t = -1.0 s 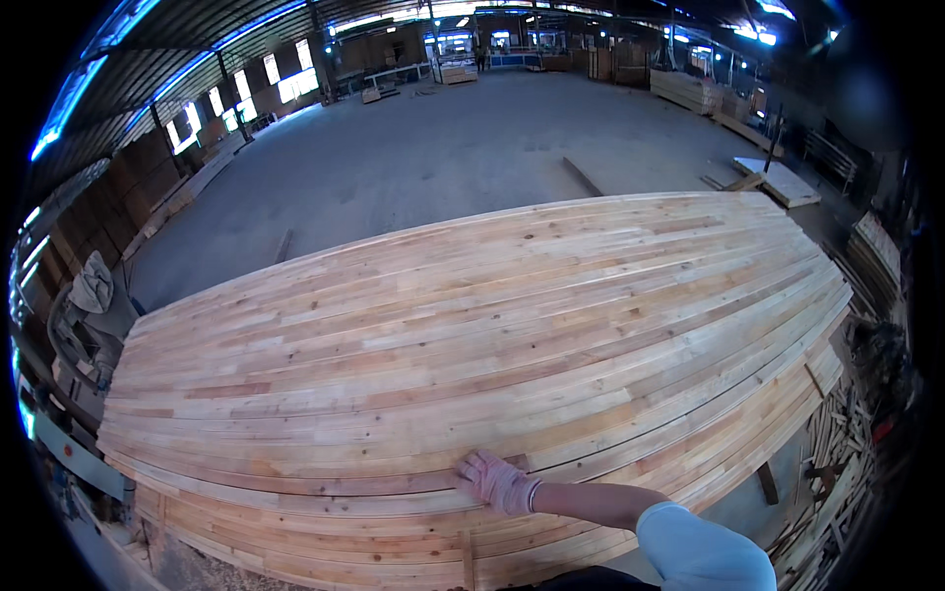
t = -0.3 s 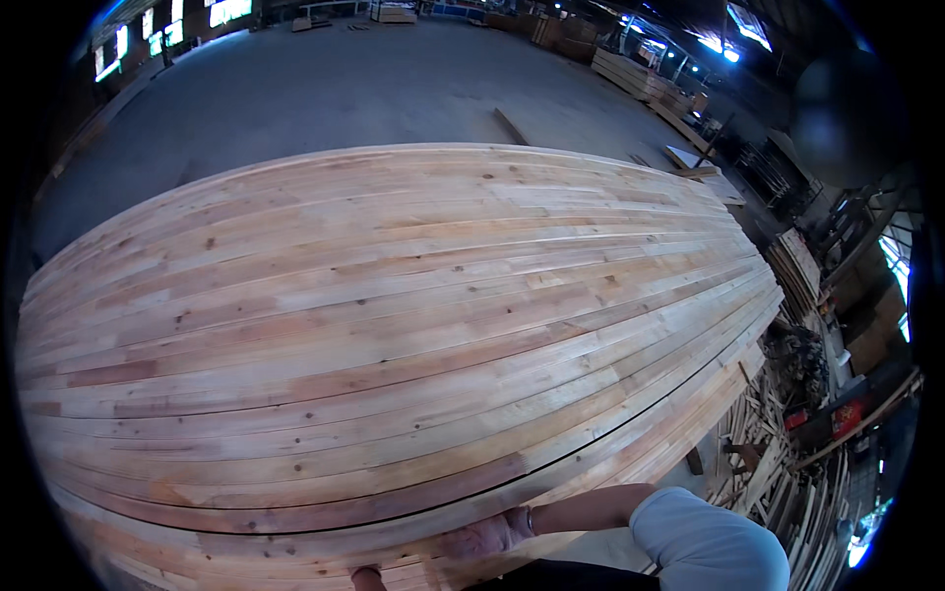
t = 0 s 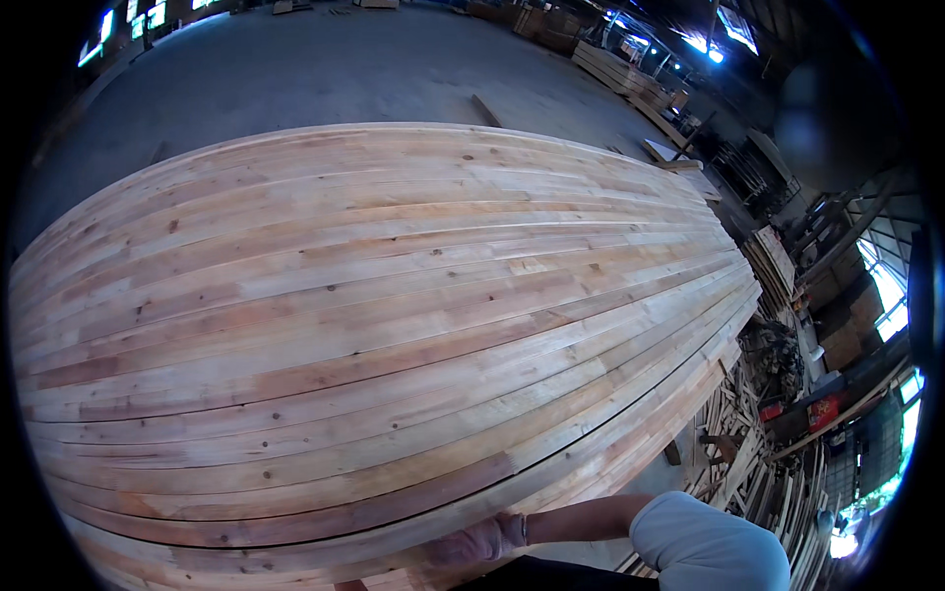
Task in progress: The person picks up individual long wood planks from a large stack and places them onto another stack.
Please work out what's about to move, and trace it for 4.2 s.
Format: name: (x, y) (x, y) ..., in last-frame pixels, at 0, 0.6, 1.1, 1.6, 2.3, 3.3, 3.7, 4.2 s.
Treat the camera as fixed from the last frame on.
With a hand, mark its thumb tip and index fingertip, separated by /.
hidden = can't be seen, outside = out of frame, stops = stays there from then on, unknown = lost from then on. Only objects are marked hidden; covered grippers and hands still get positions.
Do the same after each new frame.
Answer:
long narrow pale wood plank: (458, 547) (464, 541) (459, 539) (476, 555) (439, 572) outside outside outside
left hand: (313, 524)/(334, 516) (320, 528)/(338, 518) (326, 531)/(343, 521) (327, 539)/(342, 528) (431, 586)/(455, 564) outside outside outside
right hand: (440, 543)/(413, 529) (440, 537)/(417, 520) (441, 526)/(422, 511) (461, 581)/(451, 558) (471, 570)/(456, 546) (632, 561)/(628, 542) outside (655, 582)/(651, 561)

